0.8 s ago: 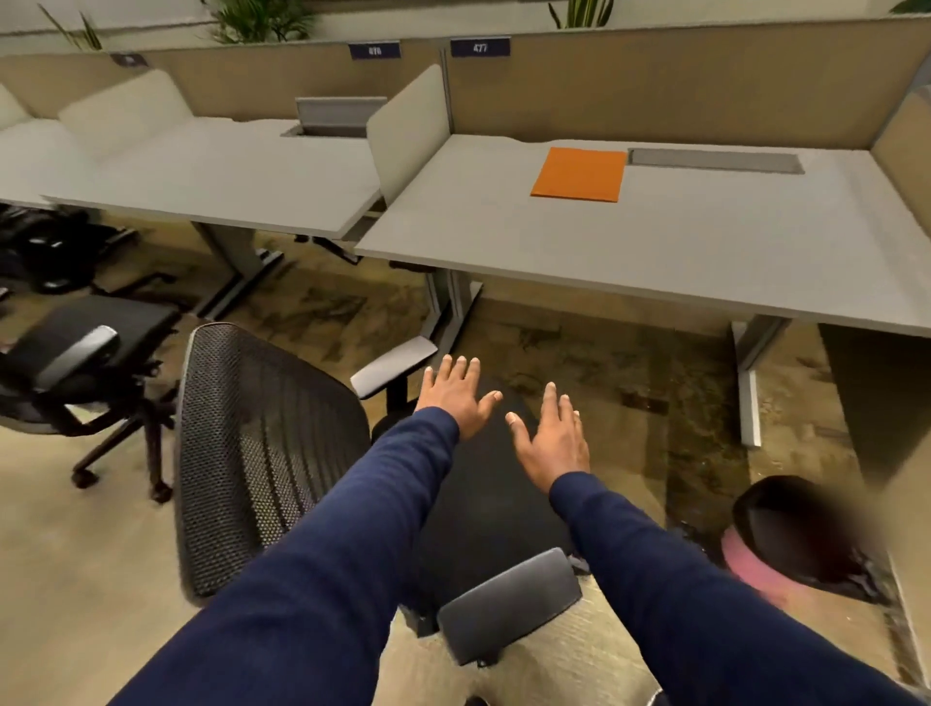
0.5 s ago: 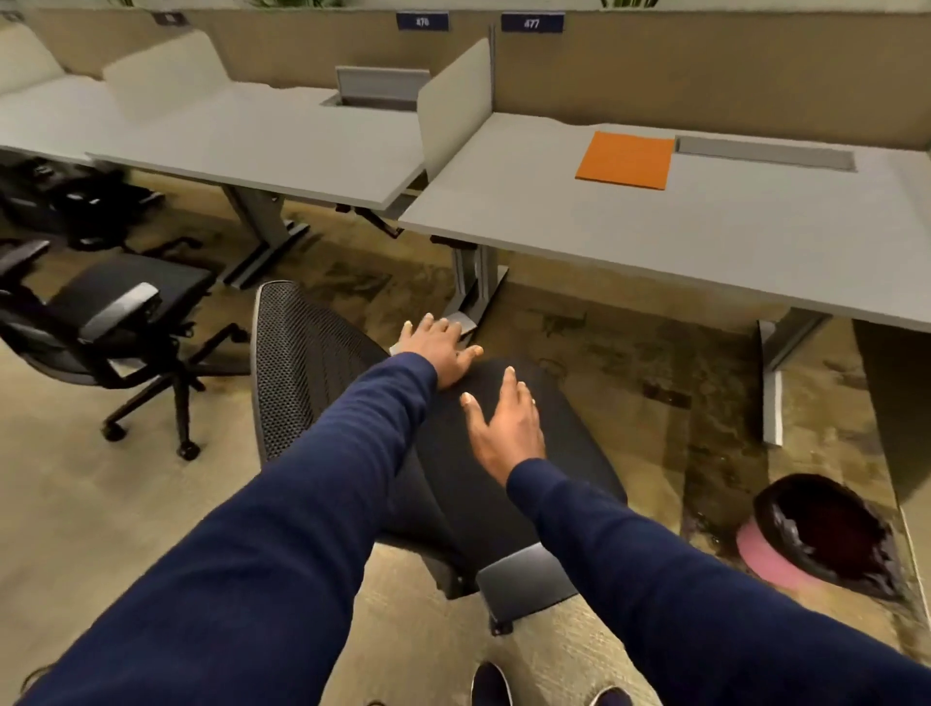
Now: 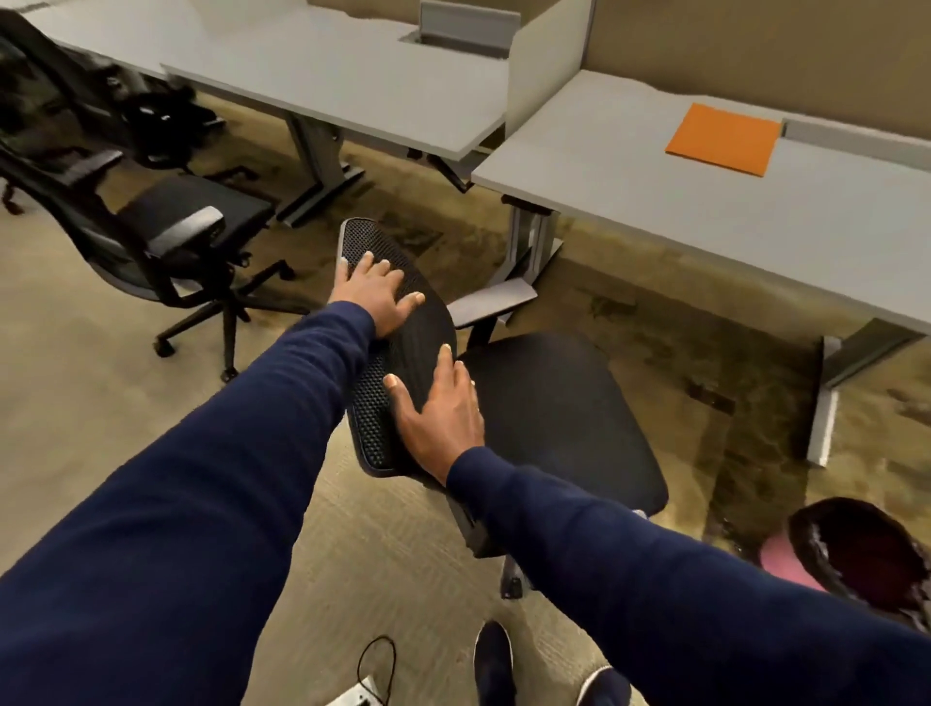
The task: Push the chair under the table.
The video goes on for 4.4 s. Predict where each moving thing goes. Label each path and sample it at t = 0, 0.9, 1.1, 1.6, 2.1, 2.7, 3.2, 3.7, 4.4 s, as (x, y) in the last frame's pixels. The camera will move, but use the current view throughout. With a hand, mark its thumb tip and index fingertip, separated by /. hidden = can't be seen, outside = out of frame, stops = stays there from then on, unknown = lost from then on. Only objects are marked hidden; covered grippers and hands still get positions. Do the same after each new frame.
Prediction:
black mesh-back office chair: (487, 415) (489, 399) (496, 396) (553, 411) (631, 419) (701, 416) (735, 384) (739, 355) (742, 337)
left hand: (421, 293)/(399, 271) (407, 269)/(382, 233) (420, 267)/(397, 231) (491, 290)/(465, 248) (649, 357)/(613, 331) (763, 352)/(692, 349) (829, 300)/(759, 311) (829, 240)/(765, 253) (830, 211)/(772, 228)
right hand: (389, 376)/(447, 346) (357, 388)/(415, 320) (373, 386)/(432, 317) (477, 411)/(519, 336) (659, 455)/(671, 392) (900, 465)/(892, 422) outside outside outside/(929, 263)

